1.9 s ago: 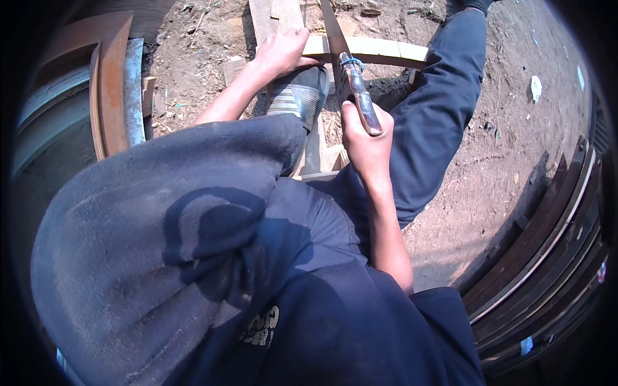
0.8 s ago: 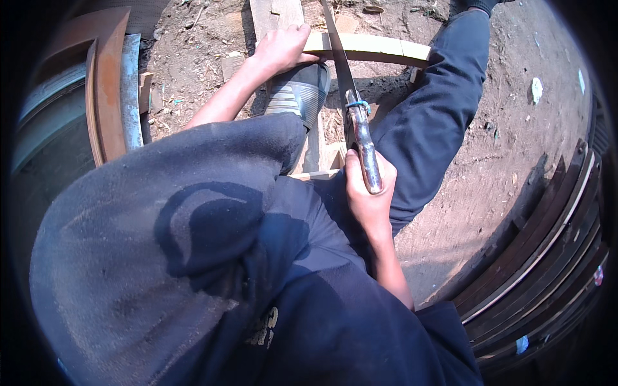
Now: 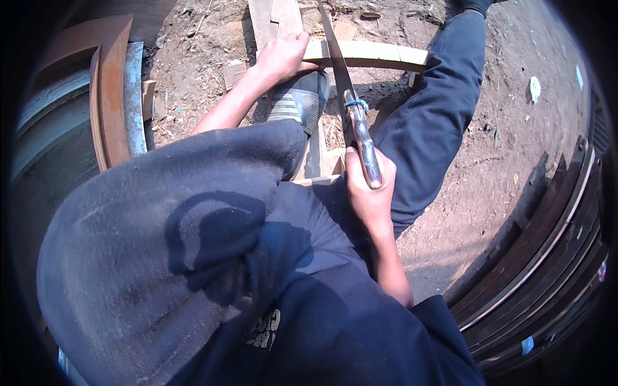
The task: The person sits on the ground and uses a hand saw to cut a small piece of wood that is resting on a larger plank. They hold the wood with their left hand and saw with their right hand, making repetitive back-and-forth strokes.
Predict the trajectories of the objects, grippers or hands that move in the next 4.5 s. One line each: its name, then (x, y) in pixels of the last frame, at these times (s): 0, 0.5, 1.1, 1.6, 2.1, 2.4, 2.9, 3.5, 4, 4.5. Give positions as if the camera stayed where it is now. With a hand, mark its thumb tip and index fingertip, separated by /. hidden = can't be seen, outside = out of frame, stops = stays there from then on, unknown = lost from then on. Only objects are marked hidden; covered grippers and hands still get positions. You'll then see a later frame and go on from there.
hand saw with wooden handle: (347, 88) (344, 87) (343, 74) (339, 57) (342, 49) (341, 82) (344, 73) (347, 68) (344, 64) (339, 66)
right hand: (352, 149)/(352, 163) (348, 146)/(350, 160) (346, 129)/(351, 146) (346, 105)/(350, 123) (345, 93)/(349, 113) (340, 139)/(346, 154) (345, 134)/(353, 142) (343, 114)/(354, 129) (349, 110)/(348, 126) (347, 114)/(347, 131)

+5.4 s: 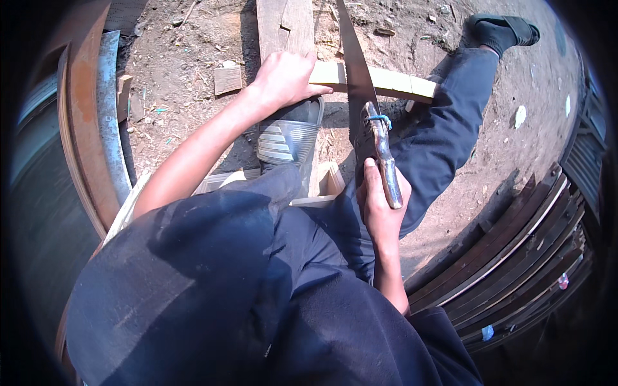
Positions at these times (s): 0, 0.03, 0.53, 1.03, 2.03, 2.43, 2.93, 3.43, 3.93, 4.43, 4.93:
hand saw with wooden handle: (364, 102) (364, 104) (361, 114) (362, 122) (365, 100) (363, 103) (362, 131) (368, 132) (355, 106) (363, 91) (358, 105)
left hand: (327, 91)/(302, 65) (326, 91)/(302, 66) (324, 90)/(301, 66) (322, 87)/(299, 61) (322, 81)/(293, 51) (320, 81)/(294, 51) (322, 83)/(294, 53) (322, 81)/(295, 54) (317, 77)/(295, 52) (321, 81)/(295, 51) (316, 79)/(292, 51)
right hand: (367, 172)/(365, 186) (366, 171)/(364, 186) (361, 180)/(361, 193) (361, 179)/(358, 189) (357, 155)/(353, 167) (357, 158)/(354, 171) (357, 185)/(354, 192) (362, 182)/(358, 193) (348, 157)/(347, 167) (355, 138)/(353, 152) (346, 156)/(344, 164)

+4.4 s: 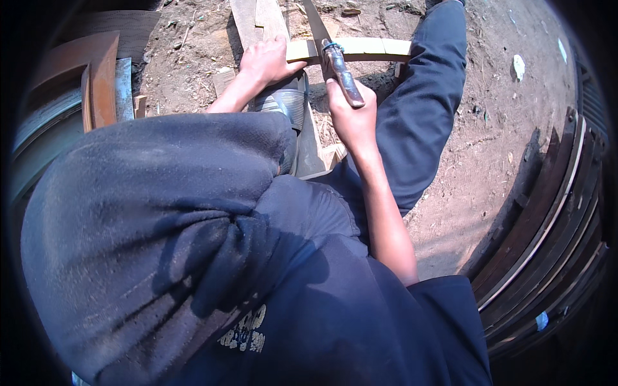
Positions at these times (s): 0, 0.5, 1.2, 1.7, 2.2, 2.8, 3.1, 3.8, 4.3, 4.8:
hand saw with wooden handle: (324, 46) (324, 59) (321, 61) (323, 52) (328, 72) (330, 61) (337, 86) (326, 46) (329, 67) (337, 85)
right hand: (332, 91)/(335, 106) (328, 109)/(329, 119) (321, 110)/(323, 122) (325, 99)/(327, 112) (331, 119)/(330, 128) (341, 107)/(341, 120) (343, 133)/(343, 144) (333, 94)/(335, 110) (335, 116)/(336, 127) (343, 130)/(340, 136)

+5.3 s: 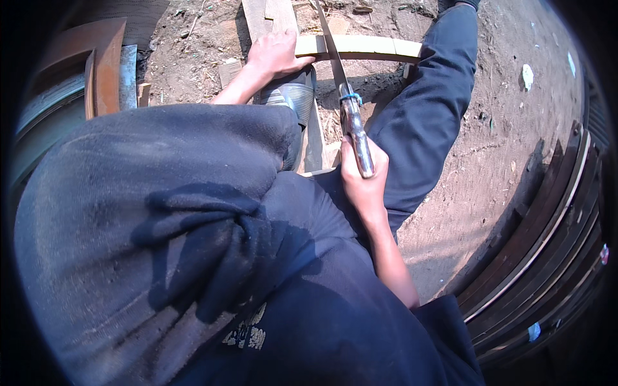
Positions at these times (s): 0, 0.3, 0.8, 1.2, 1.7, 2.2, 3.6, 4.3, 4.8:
hand saw with wooden handle: (343, 85) (341, 75) (348, 86) (348, 91) (348, 78) (336, 47) (336, 60) (335, 47) (335, 42)
right hand: (345, 134)/(345, 142) (349, 127)/(349, 138) (356, 134)/(354, 144) (351, 140)/(350, 149) (354, 125)/(353, 138) (341, 95)/(342, 109) (350, 110)/(352, 126) (344, 96)/(347, 112) (343, 92)/(346, 108)

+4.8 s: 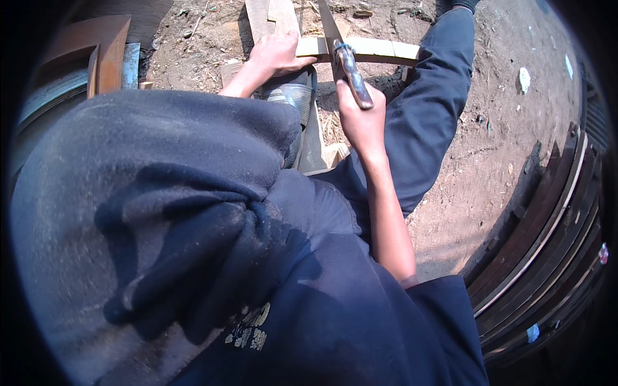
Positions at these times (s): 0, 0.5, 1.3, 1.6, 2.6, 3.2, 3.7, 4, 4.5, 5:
hand saw with wooden handle: (336, 44) (334, 61) (352, 55) (341, 58) (334, 53) (347, 83) (341, 74) (345, 75) (338, 32) (343, 44)
left hand: (312, 61)/(288, 41) (314, 61)/(287, 42) (327, 65)/(302, 41) (319, 66)/(294, 42) (317, 61)/(292, 39) (314, 60)/(289, 43) (311, 62)/(286, 44) (313, 61)/(287, 44) (312, 62)/(289, 41) (306, 63)/(282, 45)
right hand: (343, 94)/(345, 110) (348, 107)/(349, 122) (369, 111)/(368, 122) (362, 110)/(365, 124) (350, 107)/(351, 122) (351, 131)/(348, 140) (346, 124)/(345, 133) (349, 127)/(347, 136) (354, 77)/(351, 89) (368, 71)/(367, 75)

